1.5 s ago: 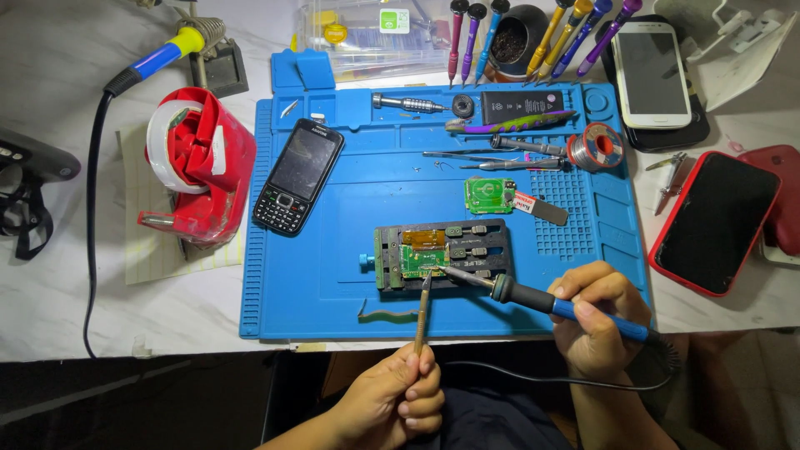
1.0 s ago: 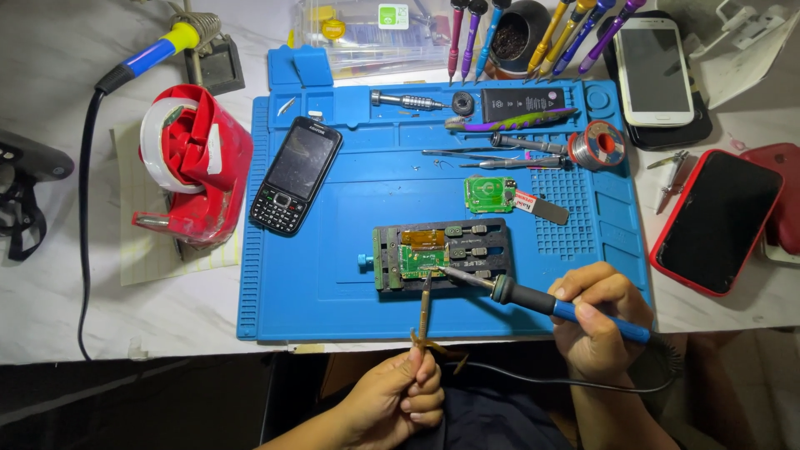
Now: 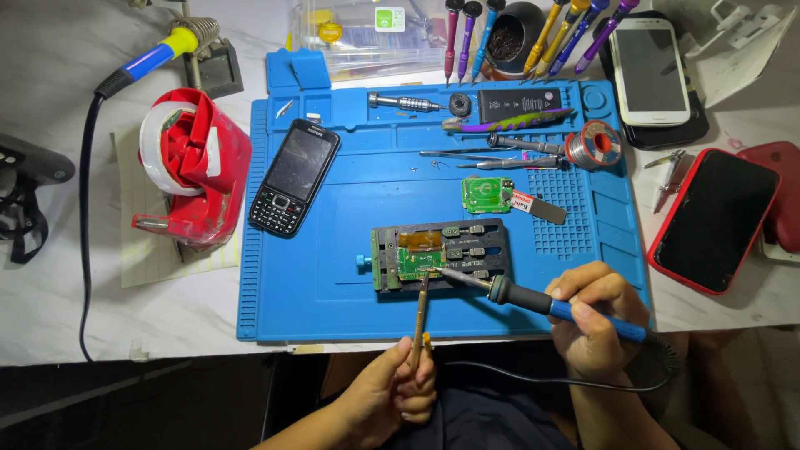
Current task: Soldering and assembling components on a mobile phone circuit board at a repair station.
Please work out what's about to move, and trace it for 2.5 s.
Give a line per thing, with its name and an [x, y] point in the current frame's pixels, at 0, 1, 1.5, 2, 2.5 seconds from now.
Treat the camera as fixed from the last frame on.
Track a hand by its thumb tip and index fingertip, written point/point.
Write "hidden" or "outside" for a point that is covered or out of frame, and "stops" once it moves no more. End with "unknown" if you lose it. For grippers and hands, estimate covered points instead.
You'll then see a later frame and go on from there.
blue and black soldering iron: [541, 302] [547, 308] [559, 315] [564, 313] [564, 310]
metal craft knife: [420, 323] [427, 321] [423, 321] [389, 316] [360, 268]
green circuit board with orange tape: [421, 256] [421, 256] [421, 256] [424, 258] [456, 242]
thin flex cable strip: [426, 340] hidden hidden [399, 349] [320, 262]
left hand: [409, 336]/[417, 380] [440, 334]/[460, 352] [438, 340]/[456, 360] [395, 342]/[398, 375] [354, 293]/[350, 322]
right hand: [579, 310]/[578, 309] [580, 312]/[578, 315] [592, 320]/[590, 323] [600, 321]/[599, 323] [597, 319]/[597, 321]

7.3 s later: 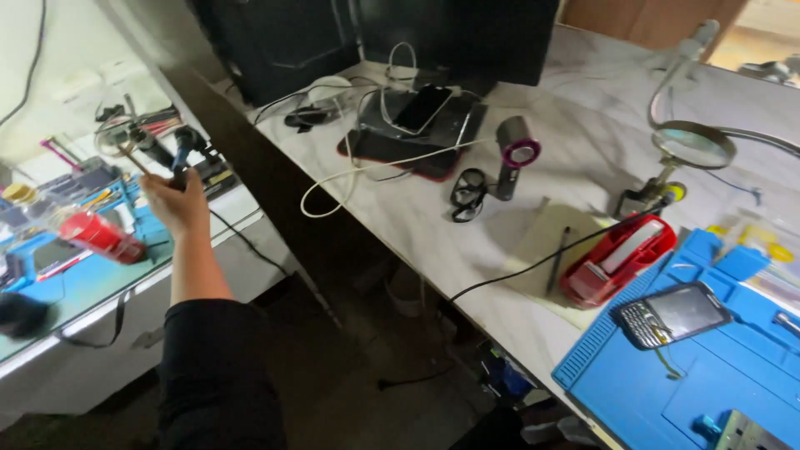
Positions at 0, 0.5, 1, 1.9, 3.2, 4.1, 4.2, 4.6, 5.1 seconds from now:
metal craft knife: [135, 162] hidden hidden outside outside outside outside outside outside
left hand: [185, 172]/[167, 179] [178, 169]/[134, 174] unknown

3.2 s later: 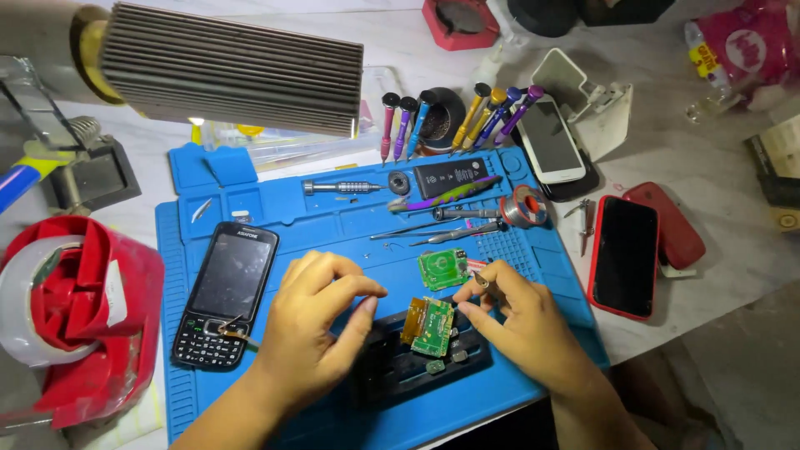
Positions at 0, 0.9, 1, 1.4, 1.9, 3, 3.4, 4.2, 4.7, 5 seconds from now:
metal craft knife: [481, 281] [475, 292] [474, 292] [474, 300] [470, 300] [418, 376] [432, 380] [469, 390] [471, 357] [474, 324]
green circuit board with orange tape: [429, 326] [429, 326] [429, 326] [416, 335] [419, 339] [396, 324] [402, 321] [399, 414] [431, 368] [426, 339]
left hand: [374, 302]/[382, 297] [396, 326]/[394, 298] [408, 352]/[405, 297] [402, 372]/[412, 297] [400, 376]/[407, 313] [354, 286]/[364, 270] [340, 286]/[354, 272] [412, 391]/[414, 383] [413, 371]/[400, 361] [408, 340]/[392, 338]
right hand: [462, 312]/[471, 299] [454, 319]/[467, 301] [455, 318]/[466, 303] [447, 326]/[462, 304] [454, 322]/[457, 297] [418, 363]/[413, 354] [429, 362]/[426, 354] [424, 392]/[425, 394] [432, 361]/[437, 353] [434, 341]/[441, 329]

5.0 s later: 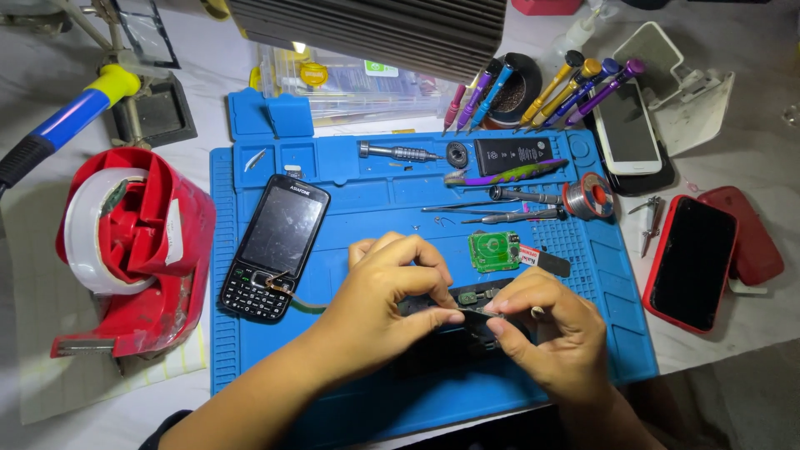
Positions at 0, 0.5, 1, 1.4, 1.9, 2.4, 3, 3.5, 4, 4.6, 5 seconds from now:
metal craft knife: [538, 312] [522, 306] [483, 320] [478, 328] [488, 349] [480, 346] [478, 343] stops
green circuit board with orange tape: [475, 320] [457, 301] [453, 298] [441, 299] [436, 314] stops
left hand: [463, 319]/[446, 315] [436, 284]/[439, 284] [431, 285]/[428, 288] [416, 289]/[430, 266] [413, 319]/[415, 284] [408, 328]/[400, 308] [412, 320]/[399, 309] stops
right hand: [490, 323]/[500, 313] [521, 313]/[500, 276] [497, 332]/[483, 318] [496, 337]/[478, 325] [505, 367]/[490, 350] [497, 368]/[486, 349] [502, 361]/[487, 347] [496, 354]/[486, 342] [499, 355]/[486, 344] [492, 352]/[481, 342] [492, 352]/[482, 343]

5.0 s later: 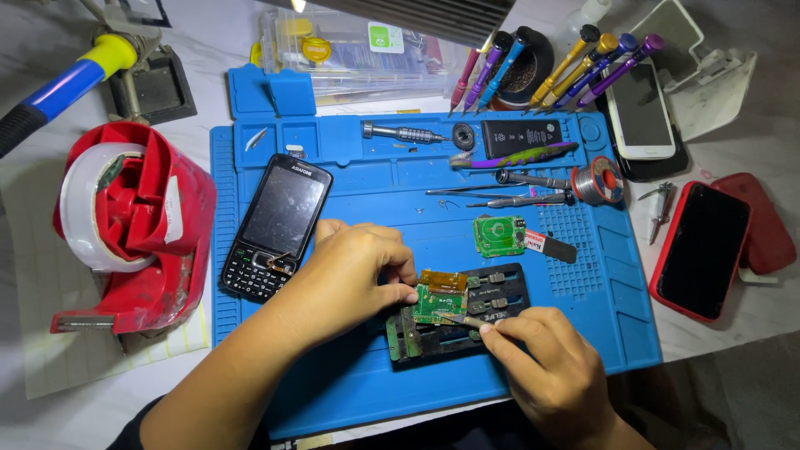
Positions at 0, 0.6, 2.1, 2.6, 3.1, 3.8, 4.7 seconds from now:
metal craft knife: [482, 325] [494, 326] [498, 331] [486, 328] stops
right hand: [500, 337]/[490, 328] [512, 343]/[505, 330] [519, 339]/[505, 334] [497, 340]/[491, 331] [498, 324]/[492, 328] [499, 342]/[490, 332] [498, 324]/[494, 328]

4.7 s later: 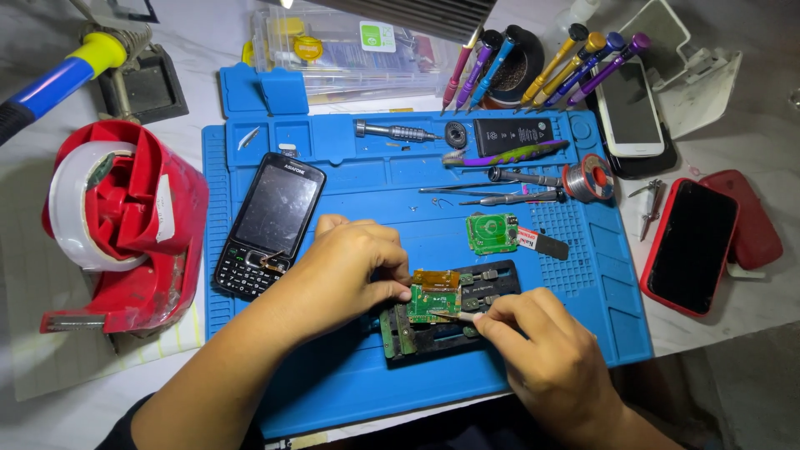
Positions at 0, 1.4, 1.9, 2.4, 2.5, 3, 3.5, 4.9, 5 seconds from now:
metal craft knife: [478, 319] hidden hidden [543, 389] [518, 341] [481, 346] [483, 341] [473, 345] [472, 345]
right hand: [490, 319]/[486, 323] [651, 431]/[651, 436] unknown

